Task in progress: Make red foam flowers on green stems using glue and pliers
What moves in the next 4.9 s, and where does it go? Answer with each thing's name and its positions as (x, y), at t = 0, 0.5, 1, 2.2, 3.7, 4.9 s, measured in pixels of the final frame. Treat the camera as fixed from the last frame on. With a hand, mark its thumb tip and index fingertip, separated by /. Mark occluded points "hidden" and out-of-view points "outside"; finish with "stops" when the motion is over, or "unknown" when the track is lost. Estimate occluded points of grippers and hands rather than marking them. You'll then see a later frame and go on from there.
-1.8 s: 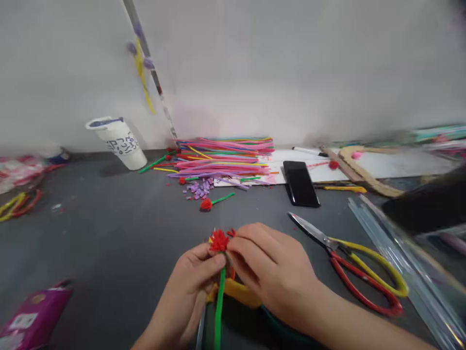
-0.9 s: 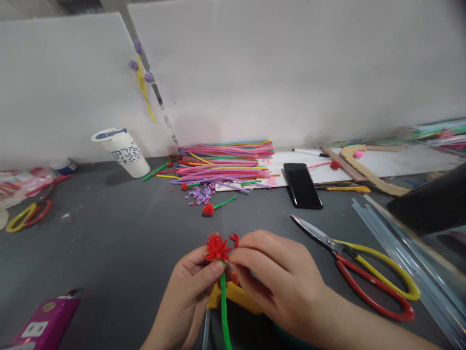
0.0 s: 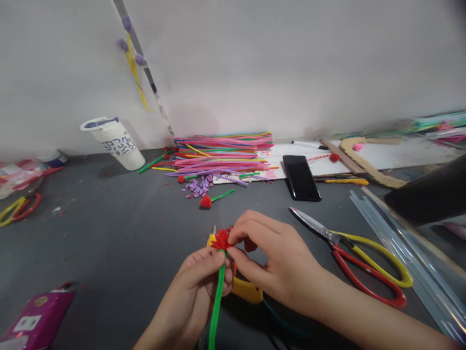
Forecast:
large red flower with long green stem: (222, 243) (223, 244) (222, 243) (221, 244) (219, 245) (214, 267)
left hand: (232, 251)/(227, 267) (231, 251)/(228, 269) (232, 251)/(227, 265) (233, 255)/(229, 260) (232, 256)/(234, 249) (227, 264)/(225, 266)

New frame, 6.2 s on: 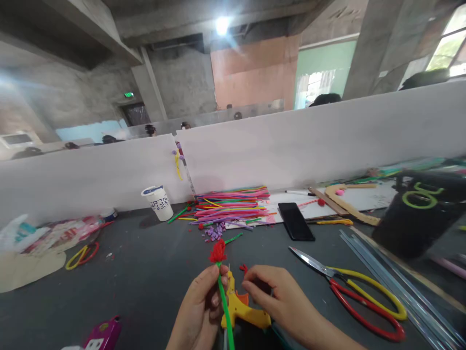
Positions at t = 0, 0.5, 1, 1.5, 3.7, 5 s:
large red flower with long green stem: (218, 256) (209, 258) (224, 254) (232, 256) (239, 216) hidden
yellow hot glue gun: (235, 306) (232, 305) (230, 307) (228, 286) stops
left hand: (221, 266)/(227, 274) (217, 268)/(215, 265) (230, 263)/(229, 263) (239, 266)/(244, 269) (234, 231)/(234, 226) unknown
right hand: (241, 281)/(243, 295) (243, 317)/(242, 299) (231, 306)/(232, 297) (236, 295)/(234, 313) (240, 225)/(237, 220) unknown

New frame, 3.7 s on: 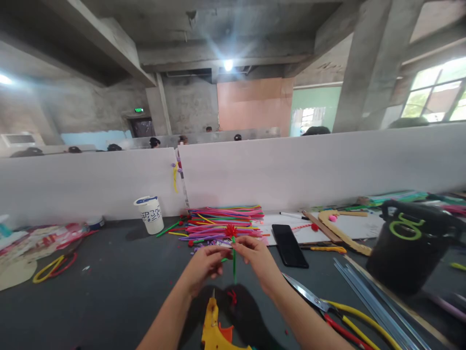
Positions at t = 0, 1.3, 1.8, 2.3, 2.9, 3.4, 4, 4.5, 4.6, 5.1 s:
large red flower with long green stem: (232, 233) hidden (210, 226) (179, 219) (194, 217) (197, 216) (193, 213) (208, 215) (206, 214) (203, 227)
medium red flower with green stem: hidden hidden (198, 236) (172, 231) (188, 231) (191, 226) (186, 222) (201, 227) (201, 227) (200, 241)
small red flower with short green stem: (191, 244) (191, 244) hidden hidden (221, 213) (212, 228) (208, 234) (219, 226) (221, 227) (215, 237)

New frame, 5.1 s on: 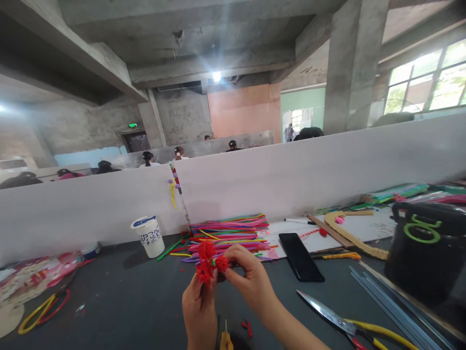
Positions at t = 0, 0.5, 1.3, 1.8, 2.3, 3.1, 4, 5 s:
large red flower with long green stem: (207, 252) (205, 263) (206, 255) (215, 240) (205, 253) (218, 294) (228, 310) (234, 320)
medium red flower with green stem: (205, 272) (204, 280) (198, 268) (207, 250) (228, 251) (238, 293) stops
small red flower with short green stem: (221, 263) (222, 271) (231, 250) (231, 277) (230, 280) stops
left hand: (217, 269)/(220, 270) (213, 275)/(219, 281) (209, 266)/(211, 263) (221, 261)/(221, 264) (215, 260)/(215, 255) (234, 308)/(236, 305) (243, 327)/(242, 327) (246, 335)/(244, 347)
right hand: (216, 263)/(215, 256) (218, 270)/(217, 268) (221, 259)/(220, 249) (226, 265)/(226, 257) (229, 262)/(228, 254) (224, 335)/(221, 331) outside outside

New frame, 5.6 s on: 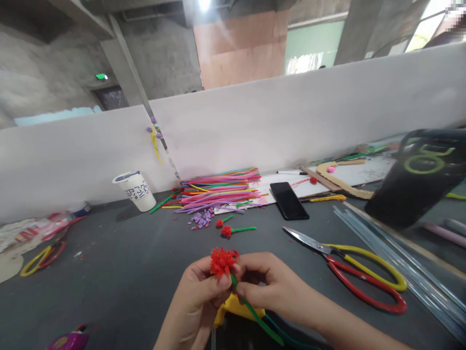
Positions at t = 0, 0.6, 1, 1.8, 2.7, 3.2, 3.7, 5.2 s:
large red flower with long green stem: (224, 264) (226, 260) (192, 235) (211, 241) (189, 239) (201, 249) (211, 268) (231, 263)
yellow hot glue gun: (231, 305) (231, 305) (231, 305) (223, 304) (200, 312) (211, 313) stops
teal-handled pliers: (271, 322) (271, 322) (271, 322) (271, 322) (271, 322) (257, 318) (275, 276) hidden
left hand: (239, 274)/(234, 268) (244, 275)/(238, 269) (203, 243)/(205, 247) (218, 249)/(216, 250) (198, 246)/(197, 248) (212, 254)/(210, 259) (210, 271)/(213, 277) (239, 274)/(240, 260)
right hand: (237, 292)/(242, 293) (227, 289)/(232, 291) (236, 246)/(241, 252) (232, 312)/(233, 298) (223, 332)/(213, 314) (282, 337)/(267, 299) (283, 259)/(270, 276) (248, 269)/(241, 253)

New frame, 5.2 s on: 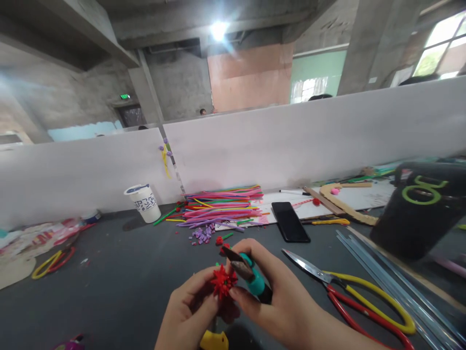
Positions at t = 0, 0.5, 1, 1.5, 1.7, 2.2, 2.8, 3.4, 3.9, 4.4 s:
large red flower with long green stem: (223, 282) (219, 275) (205, 271) (209, 281) (208, 275) (209, 274) (208, 278) (203, 274) (193, 263) (190, 263)
teal-handled pliers: (252, 278) (270, 256) (257, 271) (252, 275) (254, 262) (245, 259) (245, 282) (251, 276) (253, 310) (245, 316)
left hand: (229, 293)/(232, 279) (229, 288)/(225, 262) (210, 273)/(212, 257) (207, 274)/(214, 269) (206, 273)/(212, 266) (207, 271)/(212, 266) (210, 275)/(212, 267) (204, 270)/(206, 264) (197, 275)/(198, 255) (195, 261)/(191, 257)
right hand: (238, 290)/(232, 272) (244, 275)/(244, 263) (264, 289)/(243, 269) (253, 295)/(258, 290) (261, 289)/(251, 269) (257, 265)/(249, 278) (257, 308)/(258, 310) (264, 296)/(265, 295) (264, 332)/(269, 327) (223, 278)/(222, 265)

